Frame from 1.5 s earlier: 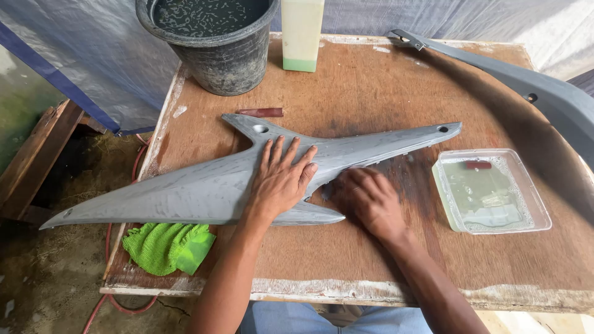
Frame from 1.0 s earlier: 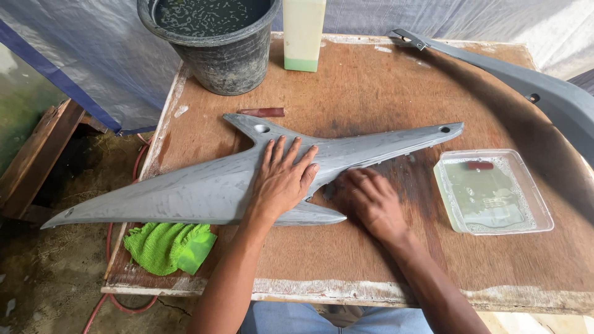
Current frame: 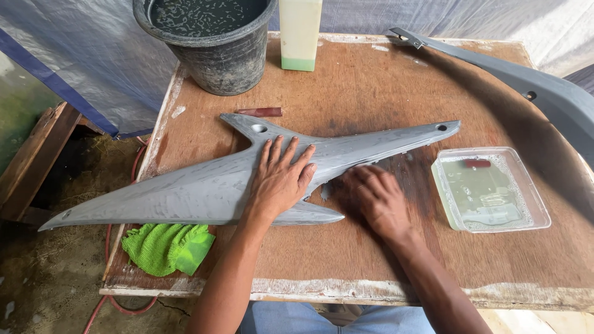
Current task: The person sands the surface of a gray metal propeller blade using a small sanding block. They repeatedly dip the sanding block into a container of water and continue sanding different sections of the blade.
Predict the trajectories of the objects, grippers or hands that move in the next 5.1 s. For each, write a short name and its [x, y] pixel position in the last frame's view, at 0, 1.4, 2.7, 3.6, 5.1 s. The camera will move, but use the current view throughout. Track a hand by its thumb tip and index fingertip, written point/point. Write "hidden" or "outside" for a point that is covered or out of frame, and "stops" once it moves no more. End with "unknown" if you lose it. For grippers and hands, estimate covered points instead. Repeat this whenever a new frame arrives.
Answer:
right hand: [354, 186]/[348, 177] [369, 182]/[362, 173] [372, 180]/[366, 167] [356, 187]/[348, 175] [344, 191]/[340, 179]

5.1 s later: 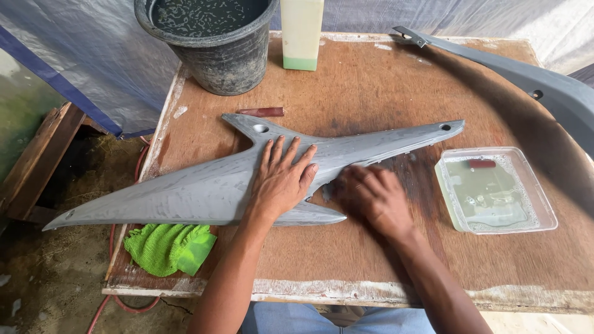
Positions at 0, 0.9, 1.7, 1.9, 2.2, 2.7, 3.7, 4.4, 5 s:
left hand: [313, 167]/[313, 148] [313, 166]/[313, 148] [314, 167]/[313, 148] [314, 167]/[313, 148] [314, 167]/[312, 148] [313, 167]/[313, 148] [311, 165]/[308, 149] [300, 160]/[297, 146] [300, 159]/[291, 143]
right hand: [346, 191]/[342, 179] [350, 193]/[339, 182] [383, 173]/[371, 160] [400, 168]/[390, 153] [359, 183]/[350, 172] [352, 192]/[334, 177] [345, 191]/[334, 184] [338, 195]/[330, 188] [340, 195]/[335, 187]

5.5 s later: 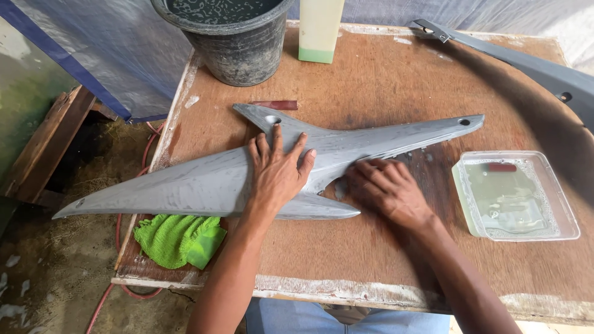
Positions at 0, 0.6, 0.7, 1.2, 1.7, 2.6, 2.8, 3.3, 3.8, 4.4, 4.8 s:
small dark red sanding block: hidden hidden hidden [492, 174] [375, 154] [370, 163] [352, 168] [348, 168] [347, 168] [332, 172] [360, 166]
left hand: [313, 152]/[304, 137] [320, 161]/[301, 136] [327, 175]/[303, 134] [319, 188]/[302, 135] [311, 156]/[284, 130] stops
right hand: [356, 187]/[353, 176] [483, 185]/[475, 182] [479, 188]/[467, 180] [499, 182]/[486, 176] [375, 167]/[370, 163] [366, 165]/[368, 159] [346, 170]/[345, 167] [343, 172]/[344, 167] [342, 173]/[343, 167] [332, 175]/[333, 168] [353, 169]/[354, 162]

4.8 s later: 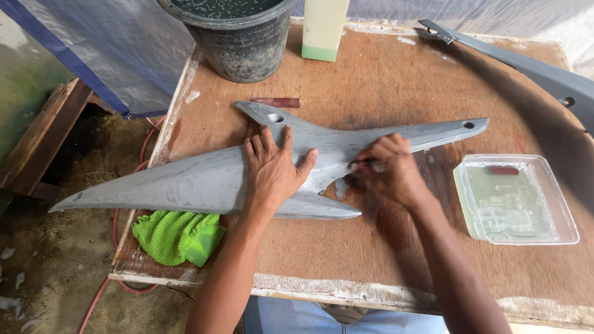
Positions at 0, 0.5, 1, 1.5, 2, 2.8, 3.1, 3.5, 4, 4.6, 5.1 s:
gray propeller blade with forked fins: [265, 166] [265, 166] [265, 166] [265, 166] [265, 166] [265, 166] [265, 166] [265, 166] [269, 167] [283, 165] [285, 164]
small dark red sanding block: [363, 165] [362, 165] [366, 166] [370, 165] [370, 166] [330, 182] [366, 167] [360, 168] [369, 174] [347, 176] [353, 174]
left hand: [314, 152]/[285, 128] [314, 152]/[285, 129] [314, 151]/[285, 129] [313, 152]/[285, 130] [313, 152]/[286, 130] [313, 152]/[287, 131] [314, 152]/[286, 129] [314, 151]/[287, 128] [317, 143]/[295, 125] [324, 143]/[311, 125] [324, 143]/[313, 126]
right hand: [356, 168]/[357, 161] [360, 167]/[359, 161] [363, 169]/[363, 163] [367, 168]/[371, 163] [367, 167]/[371, 162] [328, 184]/[333, 178] [362, 168]/[372, 165] [354, 172]/[365, 165] [361, 176]/[375, 170] [342, 179]/[352, 171] [348, 176]/[358, 168]

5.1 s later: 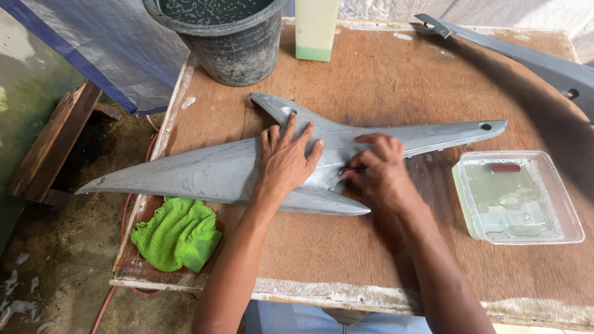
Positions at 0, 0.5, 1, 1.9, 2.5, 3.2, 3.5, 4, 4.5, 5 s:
small dark red sanding block: [350, 172] [354, 171] [357, 169] [378, 160] [365, 165] [342, 175] [363, 166] stops
right hand: [344, 174]/[355, 166] [348, 175]/[359, 167] [350, 173]/[363, 164] [369, 164]/[383, 156] [356, 168]/[368, 161] [337, 178]/[345, 169] [356, 171]/[367, 162] stops

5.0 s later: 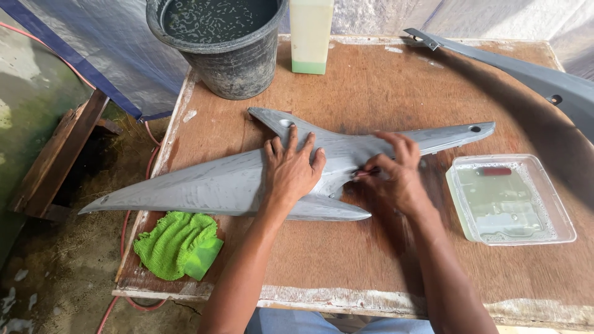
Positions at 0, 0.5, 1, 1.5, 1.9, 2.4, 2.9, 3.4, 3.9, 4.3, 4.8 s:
small dark red sanding block: [363, 173] [358, 175] [360, 173] [361, 172] [373, 169] [376, 168] [372, 169] [372, 169] [372, 170] [359, 175] [358, 176]
right hand: [356, 176]/[368, 168] [352, 178]/[363, 168] [353, 177]/[365, 168] [354, 176]/[367, 167] [365, 174]/[381, 163] [367, 174]/[384, 163] [364, 174]/[379, 163] [365, 173]/[378, 164] [365, 175]/[379, 164] [350, 182]/[362, 171] [350, 181]/[362, 171]

